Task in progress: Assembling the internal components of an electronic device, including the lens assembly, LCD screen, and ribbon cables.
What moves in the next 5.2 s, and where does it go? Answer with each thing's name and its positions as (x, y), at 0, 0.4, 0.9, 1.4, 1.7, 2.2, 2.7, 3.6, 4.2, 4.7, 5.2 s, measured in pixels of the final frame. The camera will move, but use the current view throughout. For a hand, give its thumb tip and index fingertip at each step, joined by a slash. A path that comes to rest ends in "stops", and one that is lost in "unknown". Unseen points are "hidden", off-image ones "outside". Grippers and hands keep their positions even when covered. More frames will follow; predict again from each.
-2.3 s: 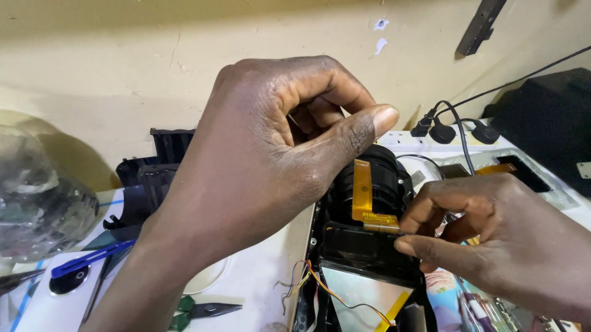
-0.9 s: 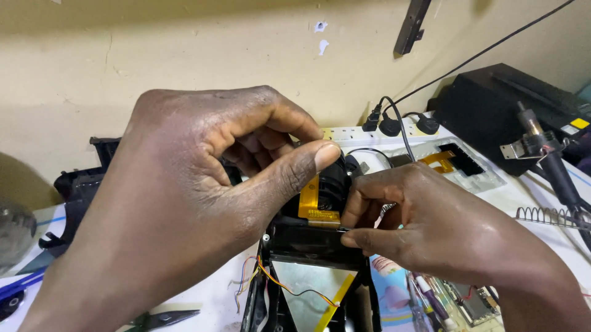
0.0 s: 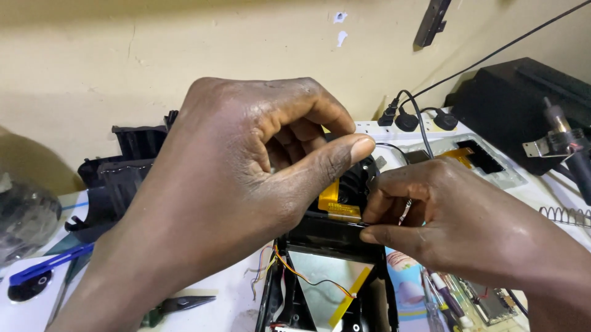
LCD screen with orange ribbon cable: (328, 231) (329, 231) (336, 238) (333, 246) (333, 247) (333, 255) (331, 255) (327, 251) (327, 251) (365, 248) (367, 246)
open projector body with lens: (326, 245) (326, 245) (326, 245) (326, 245) (326, 245) (326, 245) (326, 245) (327, 252) (361, 249) (369, 252) (369, 252)
left hand: (355, 157)/(346, 163) (307, 225)/(301, 190) (297, 240)/(285, 246) (296, 245)/(296, 238) (298, 244)/(304, 230) (299, 246)/(305, 240) (276, 245)/(301, 251) (286, 233)/(297, 195) (358, 312)/(326, 215) (326, 244)/(327, 226) (354, 214)/(345, 227)
right hand: (362, 237)/(372, 238) (361, 237)/(372, 245) (374, 255)/(384, 253) (374, 258)/(375, 257) (373, 265)/(371, 247) (370, 260)/(370, 259) (393, 259)/(365, 263) (372, 241)/(378, 242) (404, 211)/(390, 201) (403, 233)/(391, 224) (401, 232)/(389, 225)

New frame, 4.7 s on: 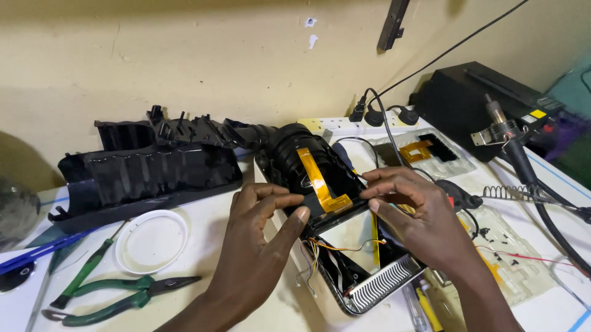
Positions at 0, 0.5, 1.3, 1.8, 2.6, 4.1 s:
LCD screen with orange ribbon cable: (338, 216) (339, 213) (445, 126) (426, 159) (403, 169) (402, 165)
left hand: (304, 210)/(305, 200) (327, 187)/(320, 199) (340, 142)/(345, 135) (304, 152)/(311, 150) (347, 283)/(355, 266) (165, 109)/(126, 95)
right hand: (370, 204)/(360, 197) (368, 203)/(358, 198) (482, 144)/(489, 133) (447, 169)/(455, 161) (424, 180)/(421, 170) (430, 175)/(422, 166)

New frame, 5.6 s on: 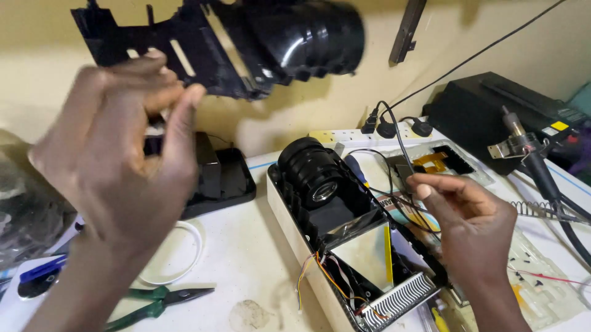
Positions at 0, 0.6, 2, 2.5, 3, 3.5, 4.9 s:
black plastic inner lens cover: (231, 44) (488, 169) (366, 183) (359, 191) (358, 192) (360, 191) (375, 195)
thin orange and yellow wires: (332, 279) hidden (341, 295) (350, 282) (344, 278) (358, 279) (389, 297)
left hand: (192, 76)/(172, 89) (415, 326)/(398, 281) (339, 297)/(359, 278) (332, 278)/(340, 293) (329, 280)/(351, 281) (331, 277)/(357, 282) (373, 316)/(367, 305)
right hand: (419, 188)/(418, 177) (510, 194)/(497, 147) (389, 175)/(377, 159) (380, 178)/(369, 159) (377, 178)/(366, 162) (378, 179)/(366, 164) (382, 182)/(374, 169)

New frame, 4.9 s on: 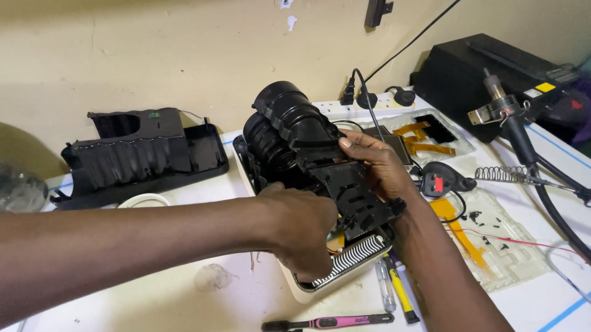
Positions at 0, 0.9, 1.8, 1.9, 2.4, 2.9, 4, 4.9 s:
black plastic inner lens cover: (323, 155) (322, 156) (331, 153) (357, 142) (369, 247) (359, 228) (344, 200) (344, 200)
thin orange and yellow wires: (332, 251) (321, 266) (319, 240) (311, 208) (287, 228) (281, 253) (311, 239) (284, 184)
left hand: (300, 262)/(304, 255) (303, 273)/(282, 262) (304, 242)/(285, 250) (299, 217)/(287, 227) (269, 228)/(280, 235) (284, 251)/(283, 248) (281, 252)/(277, 239) (263, 198)/(278, 201)
right hand: (342, 145)/(337, 133) (339, 145)/(333, 135) (352, 140)/(344, 126) (373, 132)/(364, 116) (518, 281)/(507, 244) unknown

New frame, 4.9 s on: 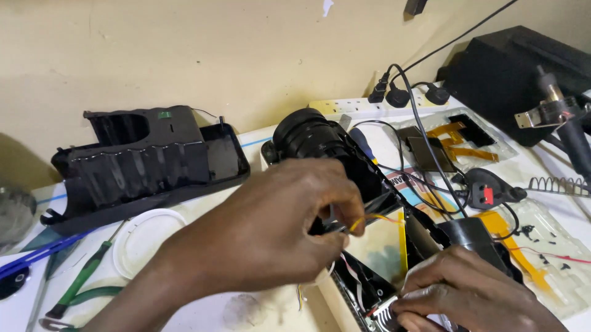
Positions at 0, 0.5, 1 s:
thin orange and yellow wires: (362, 219) (383, 267) (377, 273)
left hand: (339, 240)/(353, 240) (354, 294)/(333, 279) (350, 297)/(341, 284)
right hand: (397, 319)/(392, 315) (400, 313)/(382, 307) (390, 301)/(395, 302)

